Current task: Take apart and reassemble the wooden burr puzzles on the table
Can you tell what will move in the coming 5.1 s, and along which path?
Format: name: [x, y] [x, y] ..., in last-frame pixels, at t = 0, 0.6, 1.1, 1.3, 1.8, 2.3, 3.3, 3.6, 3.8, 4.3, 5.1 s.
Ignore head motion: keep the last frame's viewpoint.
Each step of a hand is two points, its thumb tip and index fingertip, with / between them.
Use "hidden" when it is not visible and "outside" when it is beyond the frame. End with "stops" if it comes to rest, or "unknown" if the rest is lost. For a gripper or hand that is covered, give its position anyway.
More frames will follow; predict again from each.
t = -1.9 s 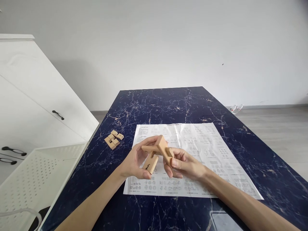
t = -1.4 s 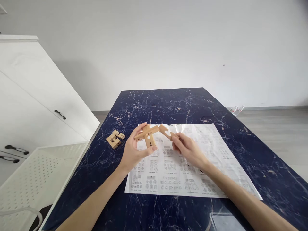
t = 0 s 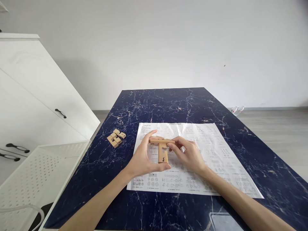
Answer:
flat wooden plate with side notch, marked 3: [163, 151] [161, 156] [164, 153] [158, 152] [159, 158] [164, 165] [130, 142] stops
flat wooden plate with closed slot: [162, 141] [164, 141] [175, 129] [169, 135] [167, 138] [164, 138] [140, 131] stops
flat wooden plate with C-shaped notch: [159, 139] [159, 139] [159, 139] [159, 139] [159, 139] [158, 139] [130, 131] stops
left hand: [170, 168]/[157, 131] [165, 146]/[161, 161] [166, 151]/[157, 167] [160, 147]/[154, 160] [158, 149]/[156, 151] [176, 175]/[177, 150] [163, 155]/[162, 156] [163, 157]/[163, 158] stops
right hand: [169, 143]/[170, 147] [171, 145]/[172, 147] [179, 131]/[182, 138] [175, 134]/[176, 139] [175, 138]/[173, 138] [173, 139]/[173, 145] stops

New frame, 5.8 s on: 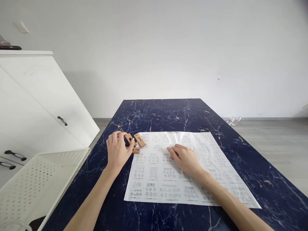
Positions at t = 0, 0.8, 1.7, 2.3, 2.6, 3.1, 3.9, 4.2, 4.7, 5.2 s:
notched wooden block marked 1: hidden hidden hidden [162, 158] [160, 151] [160, 148] [154, 143] [155, 142] [163, 144] [165, 146]
notched wooden block marked 2: hidden hidden [176, 159] [174, 159] [172, 159] [173, 155] [175, 140] [173, 143] [168, 148] [168, 150]
notched wooden key block: hidden hidden [174, 160] [167, 159] stops
left hand: [132, 139]/[127, 136] [121, 136]/[113, 138] [187, 168]/[178, 146] [167, 171]/[165, 150] [164, 163]/[163, 144] [164, 158]/[161, 139] [154, 140]/[162, 140] [156, 142]/[161, 142] [166, 154]/[164, 139] [169, 158]/[167, 140]
right hand: [169, 148]/[176, 161] [170, 148]/[177, 160] [177, 137]/[179, 150] [168, 153]/[168, 149] [167, 173]/[164, 148] [167, 168]/[166, 150] [174, 144]/[171, 133] [172, 146]/[168, 138] [170, 151]/[170, 145] [170, 152]/[170, 146]

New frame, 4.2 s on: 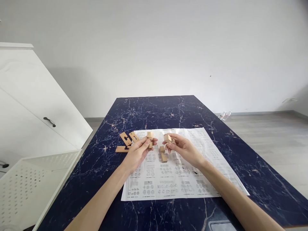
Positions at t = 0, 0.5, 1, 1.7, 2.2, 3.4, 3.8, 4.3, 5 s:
notched wooden block marked 1: [150, 141] [159, 142] [161, 144] [163, 146] [163, 147] [160, 146] stops
notched wooden block marked 2: [168, 141] [164, 146] [164, 148] [164, 149] [163, 150] [160, 147] [160, 148] stops
left hand: [151, 140]/[156, 140] [162, 151]/[160, 137] [166, 155]/[162, 138] [168, 160]/[165, 141] [168, 161]/[166, 143] [164, 155]/[162, 140] [164, 156]/[164, 143] [164, 155]/[164, 142] [164, 156]/[162, 140]
right hand: [168, 144]/[163, 136] [166, 148]/[165, 143] [165, 149]/[166, 144] [164, 152]/[167, 146] [164, 151]/[168, 147] [167, 151]/[164, 147] [166, 152]/[164, 149] [168, 150]/[168, 156] [165, 153]/[165, 156]

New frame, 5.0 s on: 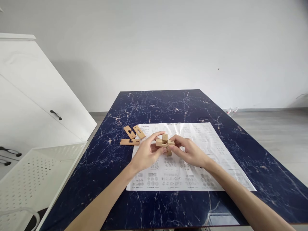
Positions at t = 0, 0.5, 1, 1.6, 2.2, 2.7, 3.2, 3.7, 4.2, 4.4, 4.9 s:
notched wooden block marked 1: [165, 141] [166, 141] [168, 146] [167, 146] [167, 145] [156, 138] [154, 134] [158, 134] [163, 139] stops
notched wooden block marked 2: [165, 143] [165, 142] [166, 141] [166, 141] [167, 140] [157, 133] [154, 129] [156, 130] [162, 134] [161, 135] [161, 137]
notched wooden key block: [168, 150] [168, 150] [168, 150] [168, 150] [168, 150] [167, 144] [166, 139] [168, 137] [167, 139] stops
left hand: [169, 148]/[167, 133] [171, 150]/[168, 134] [168, 144]/[168, 138] [166, 143]/[168, 140] [167, 142]/[169, 137] [154, 131]/[160, 131] [153, 128]/[158, 129] [166, 142]/[158, 126] [168, 147]/[161, 128] [166, 147]/[162, 129] [163, 148]/[164, 131]
right hand: [169, 146]/[169, 148] [170, 142]/[170, 148] [172, 139]/[175, 150] [172, 144]/[164, 135] [172, 143]/[165, 136] [165, 148]/[170, 142] [170, 142]/[169, 142] [171, 140]/[171, 138] [172, 143]/[170, 137] [172, 143]/[169, 139] [171, 143]/[168, 140]

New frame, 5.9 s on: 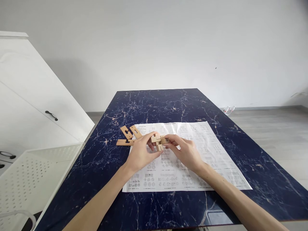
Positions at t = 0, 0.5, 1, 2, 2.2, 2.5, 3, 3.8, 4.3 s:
notched wooden block marked 1: [159, 143] [159, 144] [159, 145] [160, 146] [160, 147] [160, 148] [161, 149] [163, 149] [164, 148]
notched wooden block marked 2: [156, 139] [157, 139] [157, 141] [157, 142] [157, 143] [157, 144] [157, 146] [163, 145] [163, 145]
notched wooden key block: [164, 141] [164, 141] [164, 143] [163, 144] [163, 146] [163, 147] [162, 148] [164, 143] [165, 145]
left hand: [164, 151]/[159, 134] [164, 151]/[159, 133] [165, 153]/[162, 135] [165, 153]/[161, 137] [165, 156]/[161, 138] [166, 157]/[162, 140] [168, 159]/[163, 141] [170, 161]/[166, 138] [171, 161]/[167, 139]
right hand: [167, 143]/[164, 140] [167, 145]/[165, 140] [169, 146]/[164, 142] [168, 147]/[165, 145] [167, 149]/[164, 146] [166, 149]/[163, 147] [164, 151]/[161, 148] [169, 144]/[171, 148] [169, 143]/[178, 152]

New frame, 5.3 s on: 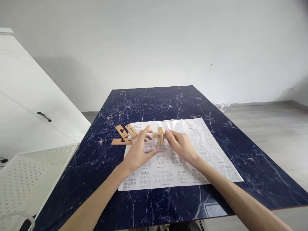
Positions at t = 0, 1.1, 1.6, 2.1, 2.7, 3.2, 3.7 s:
flat wooden plate with side notch, marked 3: [121, 142] [121, 142] [121, 142] [121, 142] [121, 142] [126, 141] [131, 140]
notched wooden block marked 1: [161, 137] [207, 125] stops
notched wooden block marked 2: [159, 136] [207, 124] stops
notched wooden key block: [160, 135] [207, 125] stops
left hand: [160, 150]/[153, 127] [155, 149]/[159, 145] [156, 148]/[160, 146] [156, 149]/[160, 147] [156, 149]/[159, 146] [138, 134]/[122, 123] [138, 134]/[129, 123]
right hand: [166, 131]/[171, 144] [167, 134]/[173, 142] [166, 137]/[171, 143] [166, 137]/[172, 144] [165, 140]/[177, 148] stops

